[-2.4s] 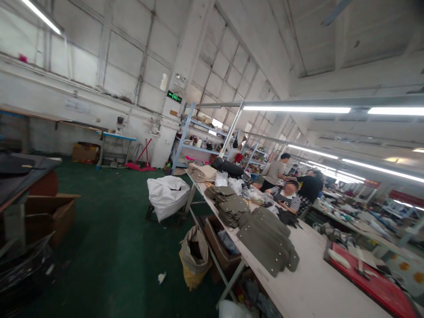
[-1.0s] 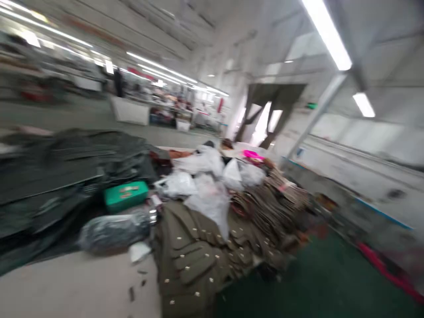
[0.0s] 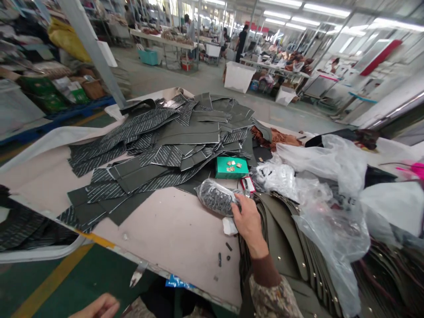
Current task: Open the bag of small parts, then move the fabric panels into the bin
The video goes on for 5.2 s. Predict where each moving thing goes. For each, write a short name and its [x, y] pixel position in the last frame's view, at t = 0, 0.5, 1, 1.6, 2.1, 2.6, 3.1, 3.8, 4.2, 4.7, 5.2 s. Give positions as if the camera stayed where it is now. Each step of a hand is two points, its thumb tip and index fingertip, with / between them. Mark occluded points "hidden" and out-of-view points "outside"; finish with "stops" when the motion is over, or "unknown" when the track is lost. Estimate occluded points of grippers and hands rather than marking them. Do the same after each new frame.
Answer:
clear plastic bag of small dark parts: [217, 198] [214, 198] [206, 199] [176, 217] [182, 227] [180, 221] [185, 220] [181, 220] [181, 217] [181, 217] [186, 213]
right hand: [233, 204]/[232, 196] [217, 192]/[221, 191] [211, 197]/[214, 198] [173, 225]/[173, 226] [174, 245]/[167, 240] [179, 233]/[177, 238] [191, 206]/[193, 210] [187, 210]/[187, 206] [186, 203]/[187, 202] [187, 198]/[187, 203] [190, 196]/[192, 196]

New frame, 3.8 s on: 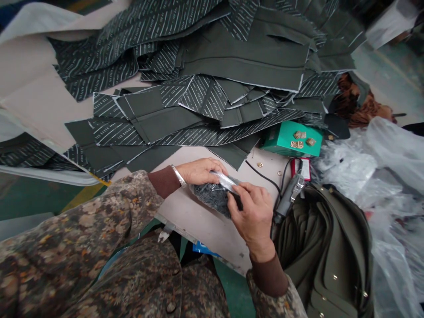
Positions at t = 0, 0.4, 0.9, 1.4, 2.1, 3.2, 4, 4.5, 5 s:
clear plastic bag of small dark parts: [215, 194] [212, 190] [209, 191] [215, 185] [213, 186] [218, 189] [225, 191] [224, 190] [227, 193]
left hand: [219, 181]/[222, 184] [222, 182]/[229, 177] [230, 175]/[226, 174] [231, 167]/[227, 167] [231, 166]/[227, 165] [237, 169]/[234, 167] [240, 173]/[237, 170] stops
right hand: [234, 193]/[233, 187] [232, 183]/[231, 180] [232, 174]/[230, 180] [233, 169]/[234, 168] [231, 171]/[234, 170] [241, 175]/[242, 177] [242, 176]/[245, 176] [242, 177]/[245, 179] [245, 174]/[248, 173]

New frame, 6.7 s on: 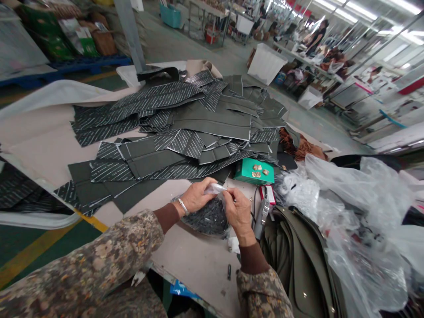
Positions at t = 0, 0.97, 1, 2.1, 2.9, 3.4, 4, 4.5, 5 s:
clear plastic bag of small dark parts: [207, 215] [211, 221] [211, 222] [203, 213] [214, 220] [194, 248] [201, 207] [207, 175] [206, 179]
left hand: [218, 193]/[217, 185] [215, 199]/[213, 199] [215, 199]/[213, 200] [204, 182]/[200, 190] [173, 209]/[174, 217] outside [181, 182]/[180, 189] [196, 138]/[194, 142] [192, 177]/[189, 170]
right hand: [225, 192]/[224, 195] [220, 200]/[219, 201] [220, 200]/[219, 201] [227, 203]/[224, 193] [274, 218]/[263, 221] [237, 274]/[226, 289] [250, 198]/[246, 208] [242, 152]/[238, 158] [223, 177]/[225, 169]

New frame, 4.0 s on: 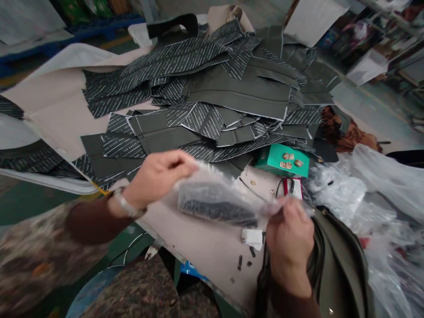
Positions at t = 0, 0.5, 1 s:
clear plastic bag of small dark parts: [219, 201] [225, 160] [224, 164]
left hand: [196, 168]/[193, 176] [216, 112]/[213, 117] [208, 161]/[205, 152]
right hand: [284, 198]/[277, 210] [275, 135]/[267, 142] [245, 164]/[247, 155]

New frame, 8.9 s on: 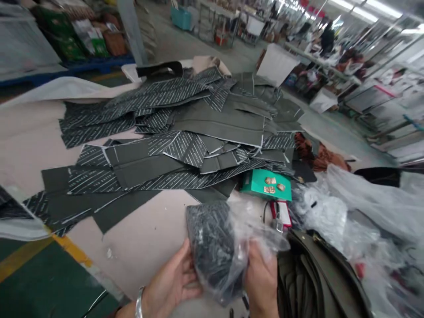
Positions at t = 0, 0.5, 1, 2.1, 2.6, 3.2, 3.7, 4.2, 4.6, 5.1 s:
clear plastic bag of small dark parts: [217, 247] [204, 258] [207, 227] [193, 227] [202, 229] stops
small white paper scrap: hidden hidden [250, 280] [250, 280] [250, 280] [251, 279] [238, 258] stops
right hand: [251, 231]/[243, 238] [217, 304]/outside [203, 277]/[187, 273] [238, 228]/[247, 225] [235, 250]/[245, 238] [246, 310]/[250, 286] [251, 306]/[251, 278] [258, 285]/[263, 271] [260, 298]/[259, 282] [250, 289]/[245, 290]

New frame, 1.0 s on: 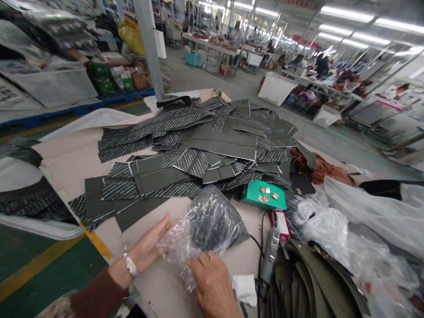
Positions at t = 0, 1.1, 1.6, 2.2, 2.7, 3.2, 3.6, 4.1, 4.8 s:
clear plastic bag of small dark parts: [207, 230] [195, 231] [203, 232] stops
small white paper scrap: [245, 289] [245, 289] [245, 289] [248, 285] [236, 264] stops
right hand: [201, 271]/[188, 266] [235, 233]/[244, 231] [231, 252]/[241, 242] [241, 309]/[245, 288] [246, 309]/[247, 283] [254, 291]/[260, 279] [256, 304]/[256, 289] [247, 294]/[243, 296] outside

